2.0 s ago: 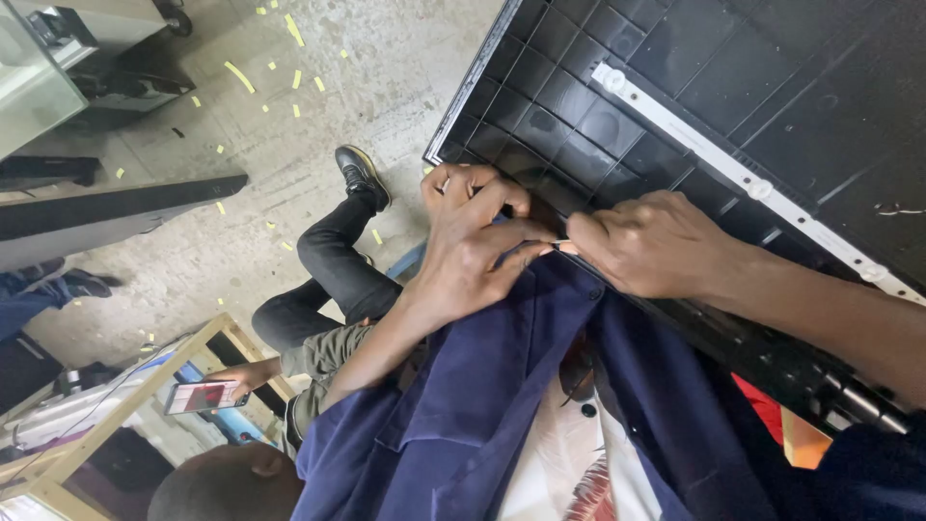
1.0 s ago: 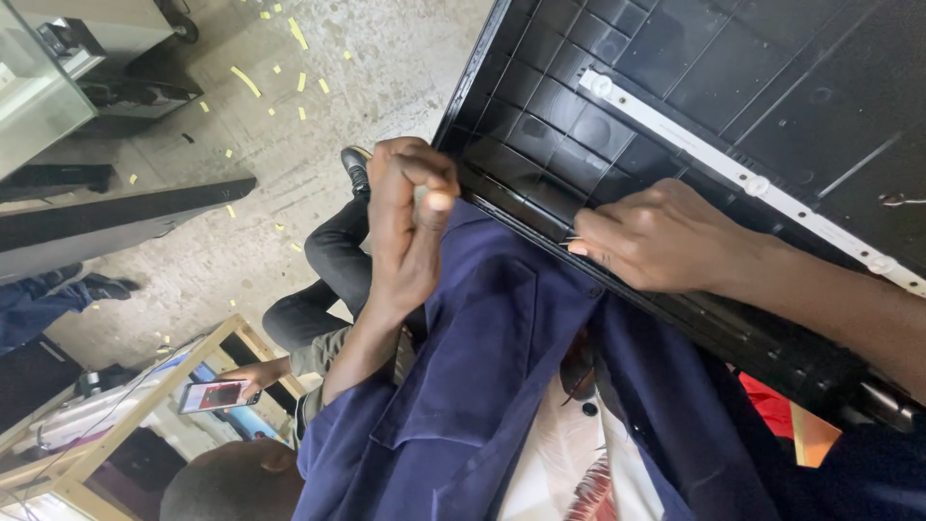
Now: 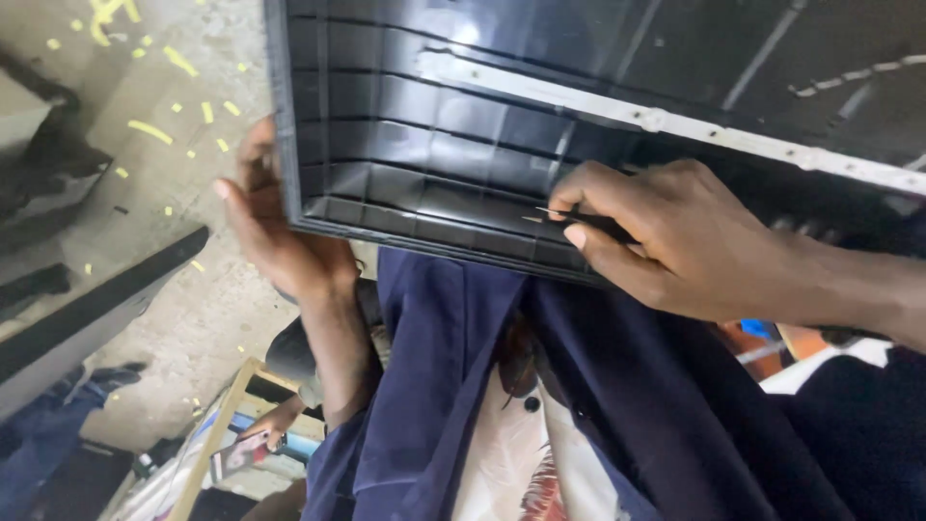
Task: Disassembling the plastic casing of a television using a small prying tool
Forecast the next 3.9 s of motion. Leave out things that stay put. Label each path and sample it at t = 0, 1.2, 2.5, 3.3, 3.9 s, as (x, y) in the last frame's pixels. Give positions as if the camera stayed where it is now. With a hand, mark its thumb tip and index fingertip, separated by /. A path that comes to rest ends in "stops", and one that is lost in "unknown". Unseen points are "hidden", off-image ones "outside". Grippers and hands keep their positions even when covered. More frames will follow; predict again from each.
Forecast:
black plastic TV casing with LED strips: (651, 94) (557, 108) (543, 115) (534, 115) (536, 113)
black metal-tipped tweezers (prying tool): (586, 221) (476, 265) (452, 281) (457, 268) (448, 279)
left hand: (220, 188)/(270, 131) (253, 218)/(259, 119) (256, 229)/(258, 128) stops
right hand: (573, 230)/(558, 211) (476, 277)/(490, 266) (458, 271)/(480, 271) (467, 275)/(487, 267) (455, 266)/(481, 270)

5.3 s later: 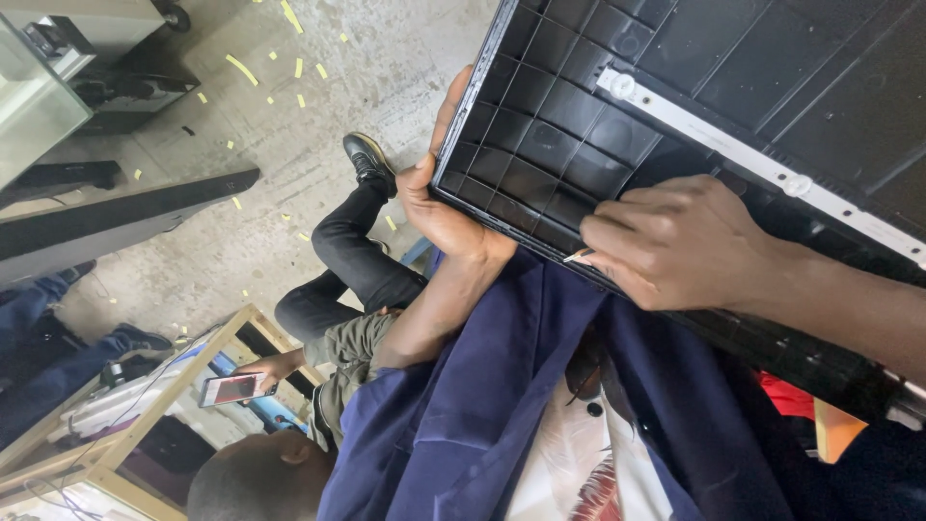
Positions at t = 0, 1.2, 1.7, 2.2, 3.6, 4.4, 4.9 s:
black plastic TV casing with LED strips: (738, 130) (737, 127) (735, 125) (735, 125) (751, 124) (766, 136) (769, 138)
black metal-tipped tweezers (prying tool): (582, 255) (564, 255) (560, 252) (565, 244) (601, 249) (644, 232) (678, 216)
left hand: (427, 159)/(464, 70) (425, 157)/(459, 70) (423, 159)/(456, 74) (424, 158)/(457, 73) (406, 248)/(434, 252) (570, 257)/(555, 249) (541, 264)/(570, 258)
right hand: (581, 241)/(620, 245) (578, 244)/(596, 244) (572, 252)/(587, 244) (567, 247)/(600, 242) (595, 254)/(623, 252) (621, 237)/(637, 227) (641, 220)/(659, 231)

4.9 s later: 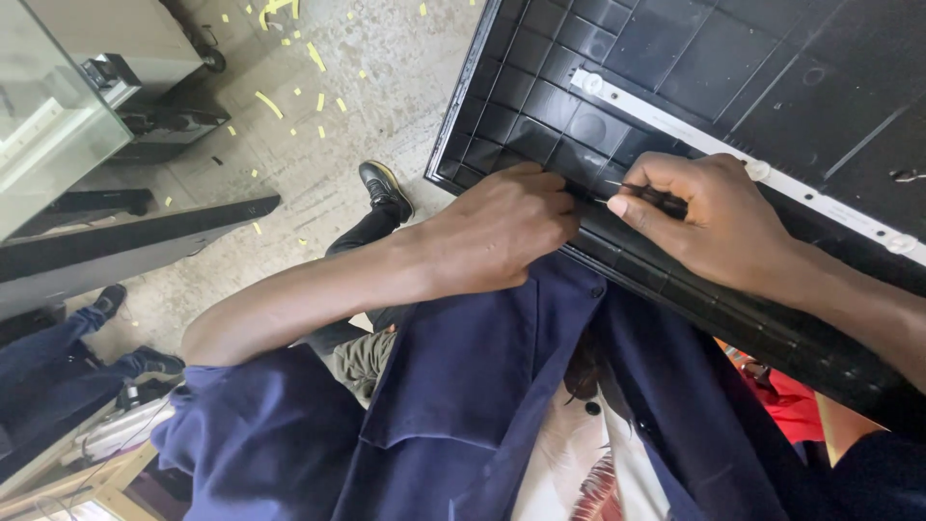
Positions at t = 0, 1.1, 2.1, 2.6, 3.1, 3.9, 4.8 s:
black plastic TV casing with LED strips: (731, 127) (713, 118) (694, 117) (698, 121) (692, 116) stops
black metal-tipped tweezers (prying tool): (648, 197) (636, 205) (564, 236) (572, 241) (559, 234) stops
left hand: (526, 249)/(552, 242) (358, 148)/(378, 168) (364, 130)/(417, 96) (410, 146)/(438, 83) stops
right hand: (614, 201)/(632, 213) (604, 212)/(620, 224) (558, 247)/(555, 222) (560, 249)/(567, 238) (546, 242)/(555, 234) (538, 236)/(545, 229) (535, 244)/(550, 239)

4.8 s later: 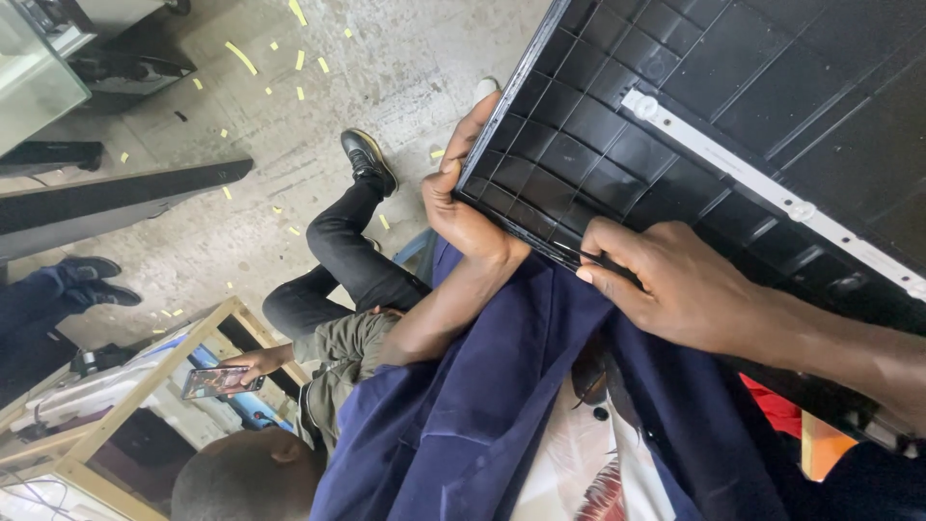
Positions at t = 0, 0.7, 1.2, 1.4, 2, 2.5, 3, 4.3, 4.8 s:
black plastic TV casing with LED strips: (752, 142) (755, 146) (758, 145) (765, 143) (771, 138) (772, 135) (773, 140) outside outside
black metal-tipped tweezers (prying tool): (602, 263) (614, 261) (613, 266) (588, 263) (571, 259) (567, 254) (605, 240) (800, 410) (744, 437)
left hand: (453, 167)/(490, 97) (454, 169)/(491, 99) (454, 170)/(492, 98) (454, 171)/(490, 102) (448, 171)/(488, 102) (446, 174)/(487, 97) (449, 169)/(482, 91) (519, 205)/(565, 132) (605, 153)/(650, 108)
right hand: (582, 275)/(597, 269) (588, 270)/(601, 263) (580, 288)/(584, 255) (560, 276)/(562, 252) (549, 269)/(557, 254) (551, 271)/(553, 266) (592, 260)/(593, 267) (763, 415)/(747, 380) (729, 424)/(718, 394)

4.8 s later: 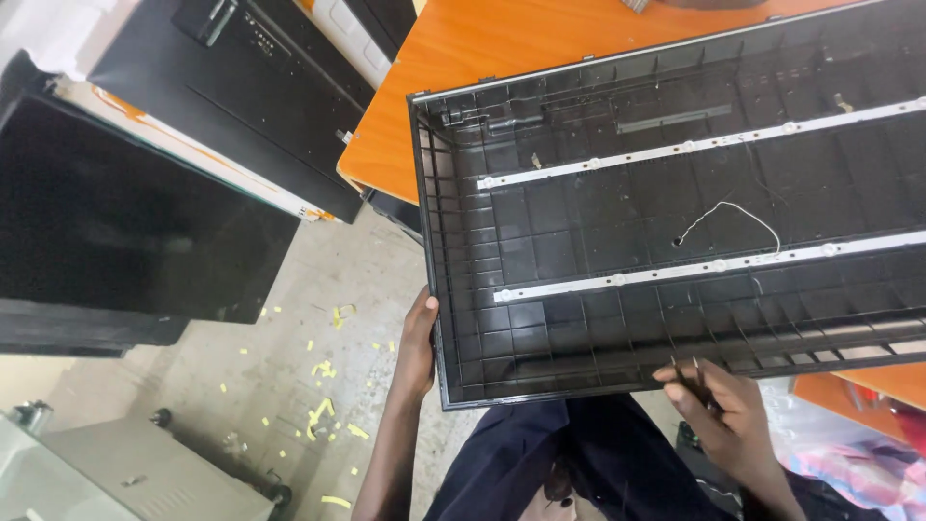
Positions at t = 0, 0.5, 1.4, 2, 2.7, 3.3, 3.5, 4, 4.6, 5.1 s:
black plastic TV casing with LED strips: (687, 217) (707, 210) (645, 233) (569, 229) (561, 246) (540, 248) (541, 249) (547, 246) stops
black metal-tipped tweezers (prying tool): (697, 391) (664, 375) (653, 422) (516, 442) (474, 426) (477, 397) stops
left hand: (434, 296)/(458, 279) (440, 267)/(446, 291) (465, 263)/(428, 288) (452, 391)/(457, 380) (474, 364)/(466, 387) (475, 341)/(459, 377) (474, 342)/(455, 372) (475, 343)/(452, 363) (476, 342)/(462, 378) (466, 347)/(467, 385)
right hand: (673, 388)/(657, 379) (643, 372)/(629, 365) (654, 412)/(646, 388) (510, 430)/(510, 425) (474, 423)/(473, 425) (483, 390)/(487, 400) (487, 390)/(485, 400) (495, 400)/(487, 393) (497, 395)/(482, 403) (488, 396)/(477, 409)

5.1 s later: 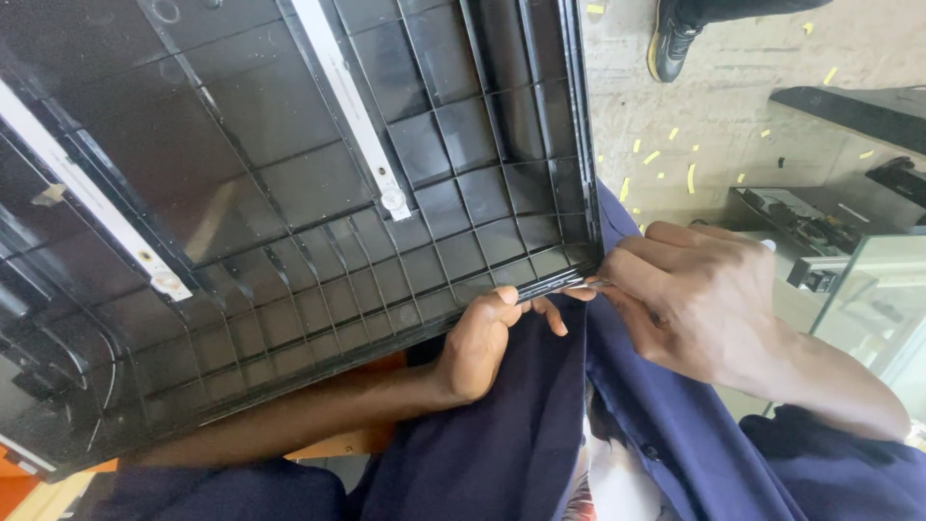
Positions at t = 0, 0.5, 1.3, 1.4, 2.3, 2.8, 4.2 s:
black plastic TV casing with LED strips: (282, 195) (282, 194) (282, 197) (282, 199) (277, 197) (276, 195) (261, 191)
black metal-tipped tweezers (prying tool): (596, 284) (618, 274) (604, 271) (600, 270) (592, 264) (602, 266) (592, 310)
left hand: (520, 308)/(579, 287) (510, 292)/(580, 291) (511, 296)/(577, 295) (512, 294)/(579, 292) stops
right hand: (604, 267)/(630, 285) (592, 281)/(609, 277) (605, 255)/(645, 275) (603, 259)/(639, 270) (589, 267)/(614, 255) (592, 272)/(607, 259) (566, 306)/(559, 295)

